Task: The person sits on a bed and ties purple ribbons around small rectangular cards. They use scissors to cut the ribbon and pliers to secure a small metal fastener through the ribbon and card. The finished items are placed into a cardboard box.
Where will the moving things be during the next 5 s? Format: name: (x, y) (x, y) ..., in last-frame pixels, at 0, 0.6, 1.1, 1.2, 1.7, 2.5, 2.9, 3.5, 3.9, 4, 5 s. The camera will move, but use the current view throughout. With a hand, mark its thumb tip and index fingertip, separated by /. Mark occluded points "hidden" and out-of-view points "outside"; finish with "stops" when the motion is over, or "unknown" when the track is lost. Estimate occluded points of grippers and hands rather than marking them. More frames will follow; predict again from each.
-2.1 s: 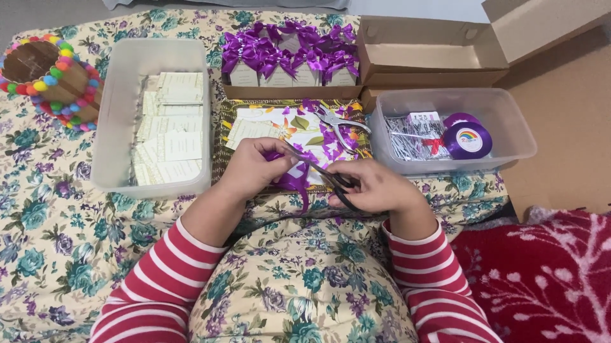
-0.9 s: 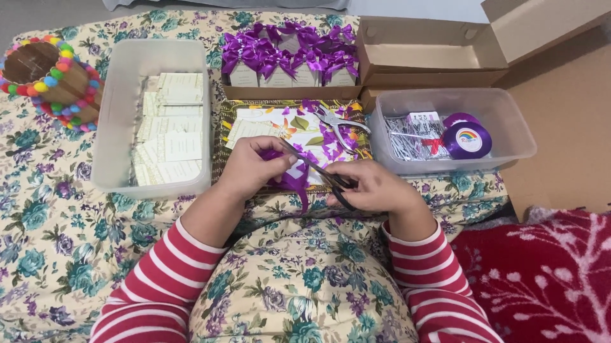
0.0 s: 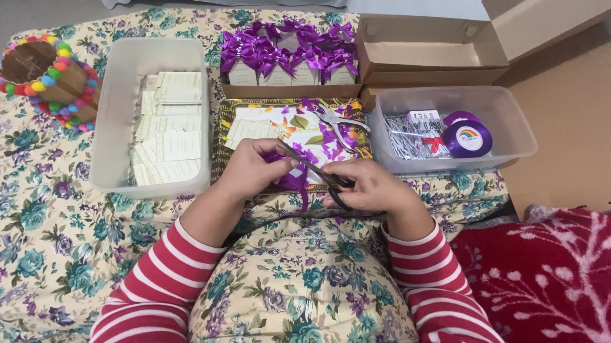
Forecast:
black-handled scissors: (321, 173) (319, 173) (323, 166) (327, 160) (330, 148) (316, 123) stops
left hand: (295, 164)/(292, 163) (297, 167)/(297, 163) (296, 164)/(295, 160) (294, 162)/(295, 158) (289, 153)/(291, 122) (296, 162)/(297, 164) (301, 169)/(306, 162) (299, 154)/(295, 145) (299, 156)/(292, 145) (298, 161)/(292, 145) (300, 167)/(295, 146)
right hand: (323, 206)/(313, 176) (322, 205)/(313, 177) (324, 194)/(318, 166) (324, 194)/(321, 166) (334, 172)/(335, 168) (323, 147)/(318, 145) (318, 179)/(312, 172) (304, 160)/(309, 153) (304, 154)/(309, 147) (304, 154)/(309, 145) (306, 159)/(304, 141)

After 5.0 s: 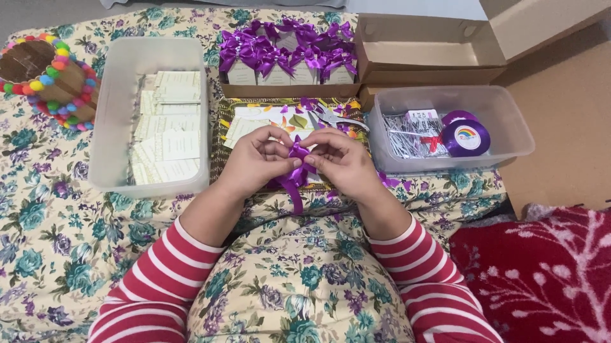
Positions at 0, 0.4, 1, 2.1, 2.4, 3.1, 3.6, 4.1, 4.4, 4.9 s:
right hand: (305, 158)/(302, 140) (303, 156)/(305, 133) (306, 157)/(305, 132) (304, 164)/(309, 128) (307, 160)/(308, 128) (306, 157)/(303, 150) (388, 107)/(382, 101) (400, 140)/(397, 134) (406, 129)/(405, 124) (427, 108)/(417, 107)

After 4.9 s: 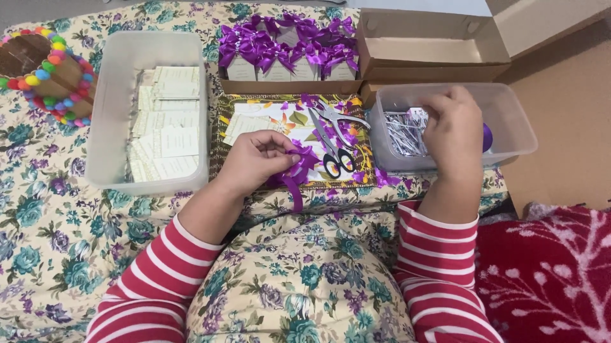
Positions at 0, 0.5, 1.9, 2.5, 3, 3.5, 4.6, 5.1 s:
silver twist tie: hidden (326, 144) (294, 140) (299, 153) (298, 157) (300, 161) (299, 165) (298, 166)
right hand: (429, 105)/(418, 104) (325, 137)/(329, 130) (299, 160)/(312, 140) (296, 153)/(294, 136) (306, 155)/(297, 149) (304, 153)/(300, 144) (309, 163)/(297, 161) (302, 164)/(300, 158)

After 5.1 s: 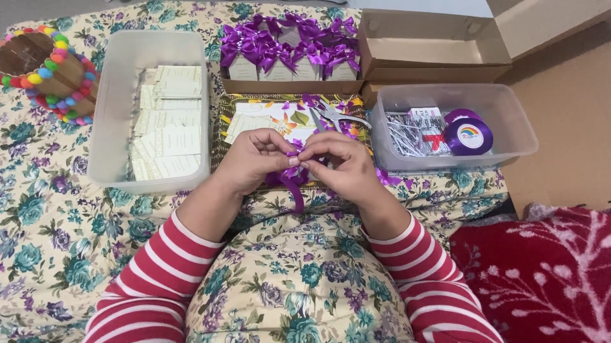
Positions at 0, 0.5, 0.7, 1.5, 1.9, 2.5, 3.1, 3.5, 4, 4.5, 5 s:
right hand: (303, 163)/(302, 157) (295, 172)/(293, 154) (300, 170)/(295, 153) (303, 166)/(298, 150) (304, 164)/(302, 147) (304, 165)/(298, 150) (301, 166)/(299, 146) (299, 167)/(298, 152) (301, 162)/(301, 144) (304, 161)/(298, 155) (303, 158)/(301, 150)

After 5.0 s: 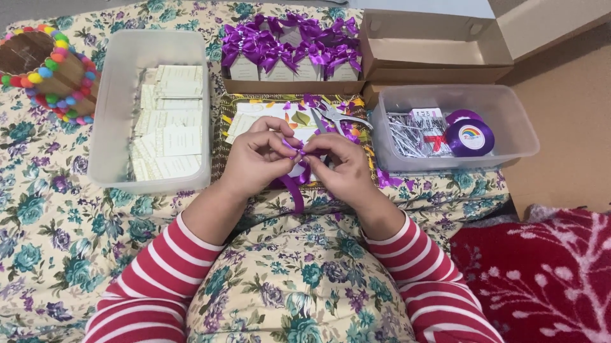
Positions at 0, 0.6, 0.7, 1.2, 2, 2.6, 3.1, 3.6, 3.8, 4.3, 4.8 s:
silver twist tie: hidden hidden hidden hidden (301, 160) (308, 166) (318, 174) hidden hidden hidden hidden
left hand: (297, 160)/(295, 152) (297, 152)/(299, 139) (300, 154)/(302, 150) (299, 161)/(300, 159) (300, 157)/(301, 156) (303, 154)/(305, 153) (306, 162)/(309, 151) (306, 165)/(308, 153) (305, 164)/(307, 153) (309, 165)/(309, 161) (304, 158)/(304, 155)
right hand: (305, 157)/(302, 149) (309, 159)/(306, 158) (311, 157)/(307, 159) (311, 162)/(304, 169) (308, 166)/(304, 164) (313, 168)/(308, 163) (312, 167)/(313, 157) (313, 154)/(311, 153) (316, 154)/(313, 156) (312, 159)/(310, 156) (308, 158)/(306, 149)

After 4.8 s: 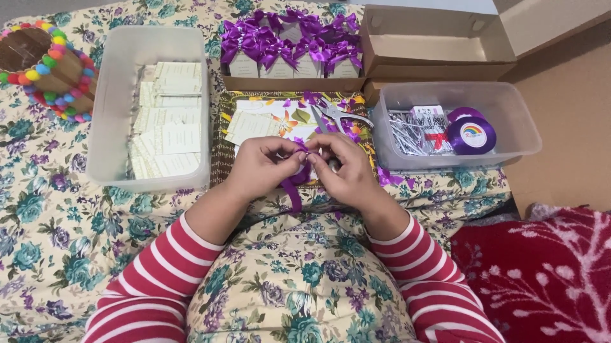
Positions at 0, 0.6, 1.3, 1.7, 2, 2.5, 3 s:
right hand: (308, 156)/(306, 147) (308, 162)/(305, 159) (312, 155)/(308, 152) (314, 162)/(330, 147) (314, 162)/(332, 146) (317, 162)/(330, 146) (316, 163)/(321, 146)

